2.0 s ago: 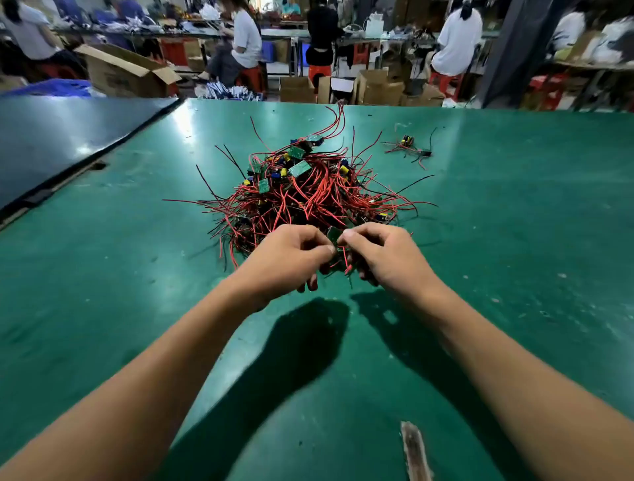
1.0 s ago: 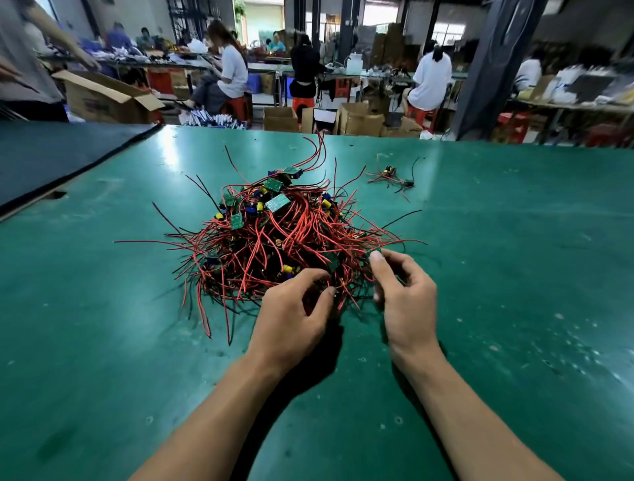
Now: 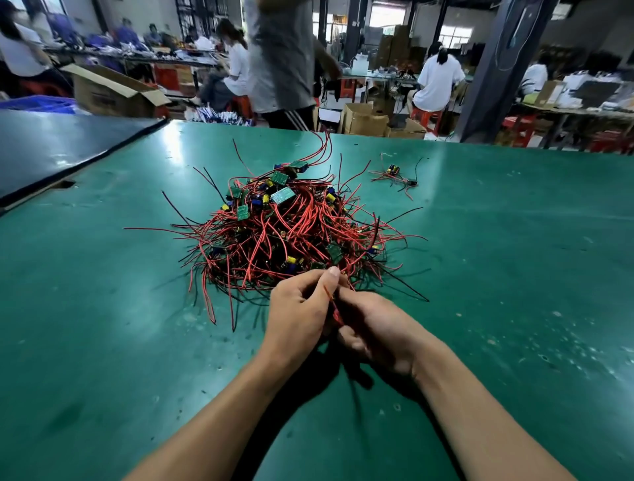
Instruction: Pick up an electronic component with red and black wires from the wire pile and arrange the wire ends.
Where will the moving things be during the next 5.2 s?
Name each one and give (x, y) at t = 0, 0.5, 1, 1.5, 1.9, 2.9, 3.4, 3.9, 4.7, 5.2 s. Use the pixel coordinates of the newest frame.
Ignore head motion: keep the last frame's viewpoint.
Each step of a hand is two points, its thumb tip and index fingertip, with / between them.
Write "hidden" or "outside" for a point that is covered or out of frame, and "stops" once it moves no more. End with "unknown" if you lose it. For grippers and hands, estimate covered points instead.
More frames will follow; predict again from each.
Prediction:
small blue and yellow circuit module with red and black wires: (337, 309) (337, 313) (343, 312) (346, 326) (340, 329) (333, 325) (341, 326) (345, 328) (341, 326) (339, 324)
left hand: (334, 270)/(346, 287) (337, 275)/(347, 296) (347, 288)/(358, 296) (357, 295)/(369, 301) (357, 300)/(367, 311) (349, 293)/(359, 313) (359, 291)/(364, 313) (365, 298)/(369, 320) (363, 294)/(367, 315) (359, 292)/(365, 308)
right hand: (331, 284)/(327, 309) (342, 274)/(331, 280) (352, 270)/(341, 273) (350, 283)/(348, 285) (354, 272)/(358, 286) (343, 289)/(333, 284) (361, 274)/(354, 288) (377, 261)/(389, 277) (366, 273)/(369, 282) (380, 263)/(370, 270)

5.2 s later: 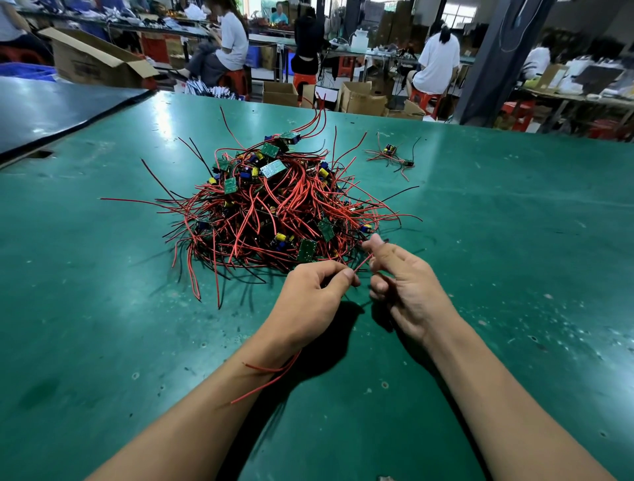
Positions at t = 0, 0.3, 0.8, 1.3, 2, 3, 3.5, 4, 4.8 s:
small blue and yellow circuit module with red and black wires: (329, 301) (326, 300) (334, 307) (328, 298) (354, 250) (366, 291) (362, 299) (345, 294) (348, 306)
left hand: (350, 269)/(356, 286) (346, 269)/(353, 285) (360, 275)/(361, 295) (344, 261)/(350, 277) (312, 220)/(320, 230) (365, 281)/(353, 277) (361, 290)/(371, 287) (355, 280)/(366, 282) (362, 292)/(364, 298)
right hand: (373, 239)/(362, 248) (346, 257)/(338, 267) (387, 238)/(379, 256) (398, 222)/(361, 250) (359, 237)/(356, 275) (355, 262)/(346, 264) (366, 250)/(359, 260) (367, 245)/(354, 256) (385, 242)/(375, 253)

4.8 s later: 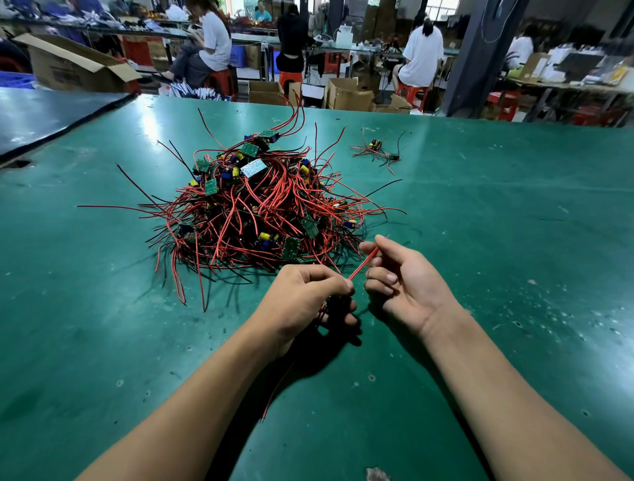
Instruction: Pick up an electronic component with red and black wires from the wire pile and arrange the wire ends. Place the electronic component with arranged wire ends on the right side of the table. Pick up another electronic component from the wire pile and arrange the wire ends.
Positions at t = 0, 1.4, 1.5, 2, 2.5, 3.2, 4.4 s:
small blue and yellow circuit module with red and black wires: (337, 303) (331, 294) (335, 288) (348, 280) (429, 277) (449, 277) (458, 276)
small blue and yellow circuit module with red and black wires: (350, 224) (350, 224) (350, 224) (350, 224) (350, 224) (350, 224) (338, 269)
left hand: (349, 288)/(351, 294) (338, 255)/(349, 279) (324, 244)/(346, 272) (317, 234)/(358, 260) (338, 270)/(348, 282) (336, 271)/(347, 278) (344, 274)/(343, 276)
right hand: (371, 238)/(361, 249) (405, 214)/(369, 238) (402, 214)/(370, 238) (335, 267)/(344, 262) (411, 267)/(420, 257) (406, 266)/(417, 260) (338, 321)/(340, 319)

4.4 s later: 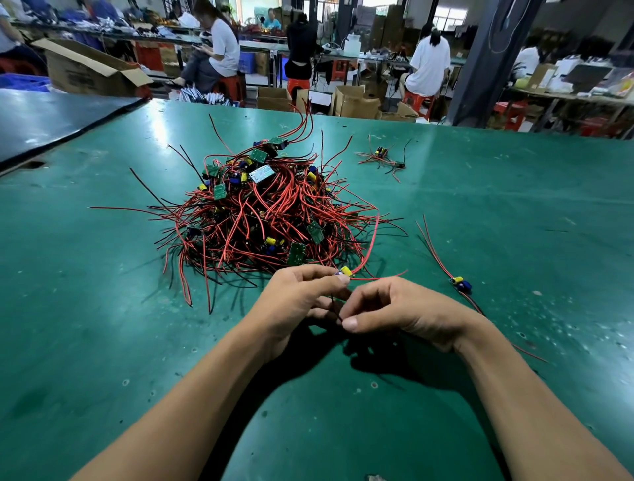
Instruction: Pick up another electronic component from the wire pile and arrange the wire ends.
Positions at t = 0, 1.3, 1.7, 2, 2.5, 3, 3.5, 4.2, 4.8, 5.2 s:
small blue and yellow circuit module with red and black wires: (342, 275) (340, 304) (335, 304) (324, 303) (334, 302) (335, 307) (337, 303) (337, 308) (364, 284) (350, 264)
left hand: (347, 280)/(347, 282) (349, 288)/(353, 294) (348, 287)/(355, 296) (347, 287)/(353, 295) (350, 284)/(356, 296) (350, 285)/(358, 301) (351, 283)/(359, 297) (352, 286)/(357, 303) (360, 287)/(367, 272) (352, 259)/(341, 248)
right hand: (341, 327)/(342, 325) (349, 268)/(350, 265) (341, 277)/(339, 270) (341, 276)/(334, 274) (378, 236)/(376, 245) (339, 271)/(331, 272) (372, 238)/(374, 259) (410, 228)/(384, 253) (345, 297)/(340, 292) (332, 276)/(336, 286)

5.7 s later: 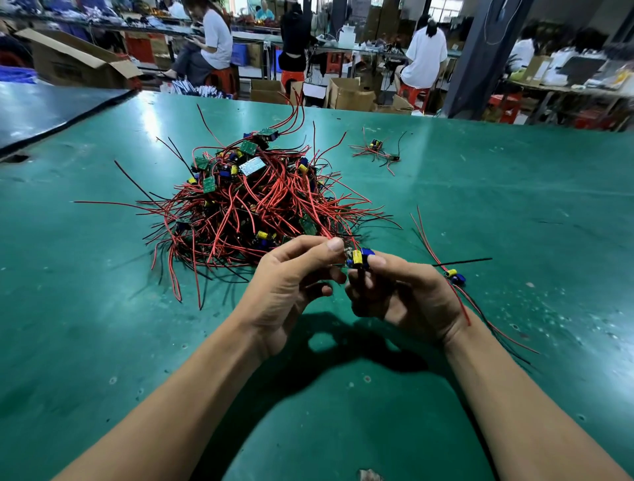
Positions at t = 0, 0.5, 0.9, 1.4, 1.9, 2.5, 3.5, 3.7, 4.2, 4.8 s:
small blue and yellow circuit module with red and black wires: (359, 259) (379, 268) (389, 238) (372, 281) (338, 282) (344, 308) (333, 303) (336, 307) (330, 306) (340, 317)
left hand: (348, 247)/(343, 247) (324, 232)/(342, 246) (319, 258)/(328, 249) (336, 252)/(347, 279) (338, 276)/(342, 273) (352, 291)/(357, 295) (345, 286)/(345, 294) (349, 289)/(350, 298) (342, 276)/(344, 286) (354, 286)/(357, 294)
right hand: (372, 269)/(354, 270) (390, 273)/(392, 277) (392, 237)/(397, 250) (376, 281)/(381, 282) (335, 255)/(348, 276) (342, 277)/(336, 272) (351, 250)/(348, 259) (369, 238)/(356, 251) (330, 258)/(328, 283) (375, 225)/(351, 240)

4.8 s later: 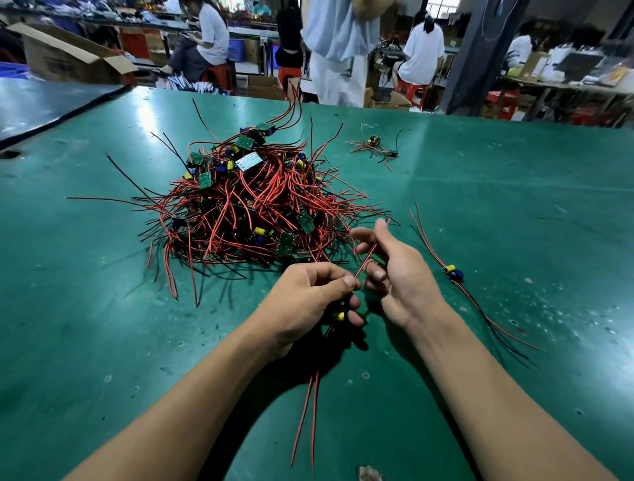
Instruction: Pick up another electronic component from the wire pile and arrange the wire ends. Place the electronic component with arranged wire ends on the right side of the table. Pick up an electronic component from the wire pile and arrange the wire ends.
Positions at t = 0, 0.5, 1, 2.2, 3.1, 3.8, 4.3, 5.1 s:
small blue and yellow circuit module with red and black wires: (339, 312) (316, 310) (320, 302) (336, 303) (431, 277) (440, 276) (460, 277) (462, 272)
left hand: (352, 280)/(356, 288) (342, 276)/(347, 282) (341, 273)/(347, 284) (312, 232)/(354, 259) (330, 248)/(353, 261) (330, 251)/(355, 274) (327, 249)/(346, 262) (332, 266)/(346, 276)
right hand: (374, 219)/(349, 235) (335, 256)/(320, 260) (350, 235)/(342, 242) (363, 229)/(371, 249) (419, 270)/(408, 253) (389, 264)/(395, 262) (400, 258)/(409, 247) (337, 227)/(340, 209)

